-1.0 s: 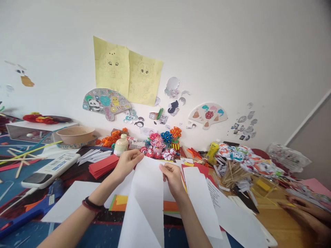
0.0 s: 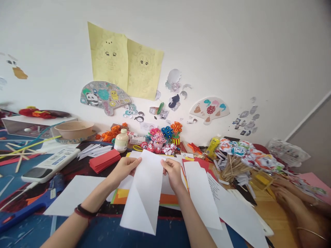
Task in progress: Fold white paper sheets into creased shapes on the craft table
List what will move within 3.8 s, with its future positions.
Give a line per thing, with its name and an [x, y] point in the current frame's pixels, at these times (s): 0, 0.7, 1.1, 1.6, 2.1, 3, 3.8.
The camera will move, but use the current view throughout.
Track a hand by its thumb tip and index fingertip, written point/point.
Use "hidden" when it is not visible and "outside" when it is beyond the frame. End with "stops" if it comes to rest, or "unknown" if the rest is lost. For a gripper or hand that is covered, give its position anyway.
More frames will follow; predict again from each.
creased white paper sheet: [145, 193] [149, 186] [151, 185] [155, 182] [155, 177] [162, 177] [149, 173]
left hand: [144, 159]/[140, 170] [145, 167]/[136, 178] [146, 170]/[136, 181] [147, 174]/[139, 184] [143, 172]/[141, 181] [148, 187]/[140, 195] [142, 163]/[140, 167]
right hand: [163, 160]/[165, 170] [165, 159]/[169, 168] [168, 158]/[171, 168] [170, 157]/[172, 165] [172, 157]/[174, 165] [176, 156]/[179, 163] [170, 158]/[170, 163]

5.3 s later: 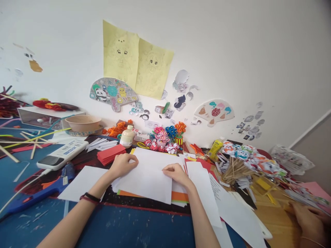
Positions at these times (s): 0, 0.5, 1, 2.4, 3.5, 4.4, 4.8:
creased white paper sheet: [145, 178] [148, 183] [149, 186] [152, 190] [146, 159] [155, 161] [156, 156]
left hand: [137, 162]/[138, 165] [143, 164]/[145, 165] [150, 168]/[149, 171] [149, 171]/[149, 176] [137, 151]/[137, 153] [141, 161]/[142, 151] [156, 171]/[156, 156]
right hand: [164, 173]/[164, 174] [155, 171]/[153, 172] [155, 171]/[153, 172] [155, 174]/[152, 176] [161, 165]/[157, 164] [164, 161]/[163, 168] [163, 160]/[164, 169]

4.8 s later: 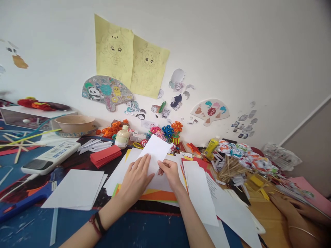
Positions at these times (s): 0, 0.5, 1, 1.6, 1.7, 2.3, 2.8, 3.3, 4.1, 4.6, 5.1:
creased white paper sheet: [153, 156] [155, 160] [154, 157] [156, 157] [156, 157] [151, 167] [149, 168] [152, 163] [142, 170] [153, 163] [159, 166]
left hand: [152, 172]/[152, 156] [155, 177]/[155, 165] [154, 174]/[158, 164] [154, 173]/[156, 164] [154, 173]/[156, 164] [150, 165]/[151, 159] [149, 165]/[150, 162] [140, 154]/[142, 156] [130, 151]/[132, 152] [140, 161]/[144, 153] [152, 166]/[152, 156]
right hand: [160, 161]/[160, 169] [159, 160]/[159, 162] [157, 163]/[158, 155] [158, 163]/[160, 154] [158, 163]/[160, 154] [153, 168]/[154, 158] [151, 170]/[151, 160] [166, 158]/[162, 155] [166, 159]/[156, 165] [172, 156]/[159, 159] [166, 158]/[158, 154]

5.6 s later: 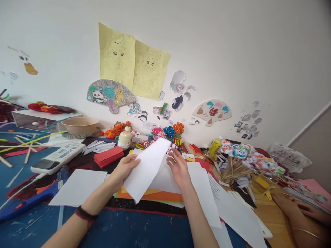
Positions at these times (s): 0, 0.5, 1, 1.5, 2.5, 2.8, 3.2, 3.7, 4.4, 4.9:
creased white paper sheet: [146, 169] [145, 190] [151, 190] [148, 193] [144, 184] [144, 166] [150, 165] [153, 161] [149, 157] [153, 158]
left hand: [143, 159]/[144, 159] [148, 172]/[146, 178] [147, 170]/[142, 175] [152, 172]/[150, 176] [140, 166]/[140, 170] [135, 156]/[135, 157] [145, 163]/[142, 151] [153, 171]/[150, 155] [153, 174]/[153, 161] [145, 166]/[148, 151]
right hand: [175, 155]/[174, 149] [155, 171]/[155, 173] [158, 175]/[158, 178] [154, 175]/[152, 178] [166, 165]/[166, 170] [175, 156]/[169, 155] [158, 166]/[154, 159] [157, 168]/[158, 153] [155, 168]/[160, 152] [159, 165]/[161, 154]

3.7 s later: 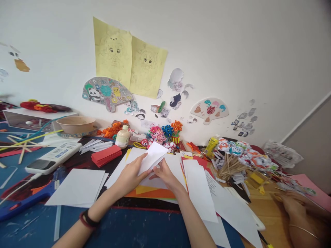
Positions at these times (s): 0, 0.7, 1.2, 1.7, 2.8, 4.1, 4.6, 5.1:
creased white paper sheet: [151, 159] [147, 156] [151, 157] [148, 175] [144, 190] [145, 212] stops
left hand: [151, 169]/[148, 154] [151, 172]/[151, 159] [143, 165]/[146, 149] [121, 156]/[124, 145] [144, 158]/[145, 161] [151, 172]/[150, 177] stops
right hand: [154, 166]/[156, 151] [153, 167]/[158, 150] [157, 163]/[159, 153] [166, 161]/[165, 158] [161, 166]/[158, 156] [154, 174]/[152, 178] stops

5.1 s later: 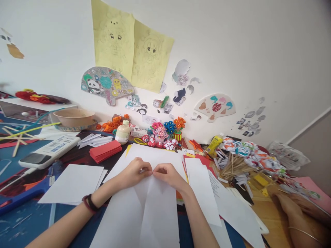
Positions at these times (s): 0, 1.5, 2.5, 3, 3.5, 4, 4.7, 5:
creased white paper sheet: [143, 214] [142, 214] [153, 200] [153, 190] [153, 190] [153, 189] [155, 197] [155, 197]
left hand: [152, 172]/[151, 175] [151, 170]/[153, 175] [143, 160]/[140, 161] [139, 159]/[138, 160] [138, 161]/[135, 161] [139, 161]/[136, 162] [139, 159]/[138, 161] [139, 160]/[135, 164]
right hand: [154, 173]/[153, 176] [154, 172]/[154, 175] [161, 162]/[159, 165] [155, 159]/[154, 153] [155, 159]/[156, 154] [156, 159]/[156, 154] [159, 162]/[157, 157] [159, 162]/[157, 156]

